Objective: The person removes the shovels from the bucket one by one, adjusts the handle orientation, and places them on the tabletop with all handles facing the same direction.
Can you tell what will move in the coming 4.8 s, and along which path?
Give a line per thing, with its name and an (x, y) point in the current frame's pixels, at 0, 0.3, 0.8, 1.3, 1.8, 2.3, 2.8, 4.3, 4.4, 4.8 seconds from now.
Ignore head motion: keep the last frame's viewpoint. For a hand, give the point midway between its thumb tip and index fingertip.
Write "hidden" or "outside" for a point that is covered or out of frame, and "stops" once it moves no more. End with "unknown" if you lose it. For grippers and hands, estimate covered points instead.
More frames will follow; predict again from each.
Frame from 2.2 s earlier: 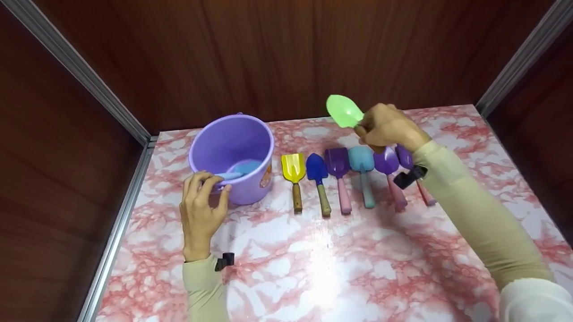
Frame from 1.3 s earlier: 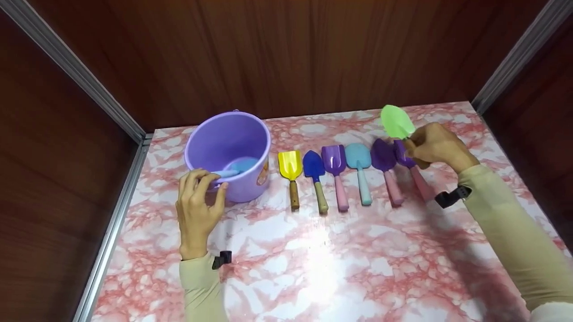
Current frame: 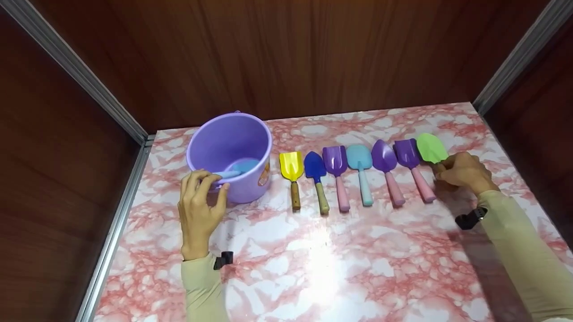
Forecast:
right hand: (441, 171) (444, 173) (444, 172) (446, 165) (418, 142) (357, 121) (306, 119) (245, 171) (247, 170) (250, 174)

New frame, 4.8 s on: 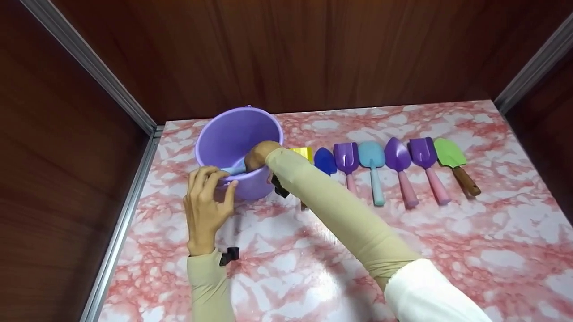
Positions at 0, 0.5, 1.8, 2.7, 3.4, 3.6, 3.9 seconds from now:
light blue pointed shovel: (238, 168) (239, 169) (233, 166) hidden (242, 157) (243, 149) (248, 135)
right hand: (260, 170) (260, 166) (246, 165) (247, 167) (253, 158) (257, 151) (263, 138)

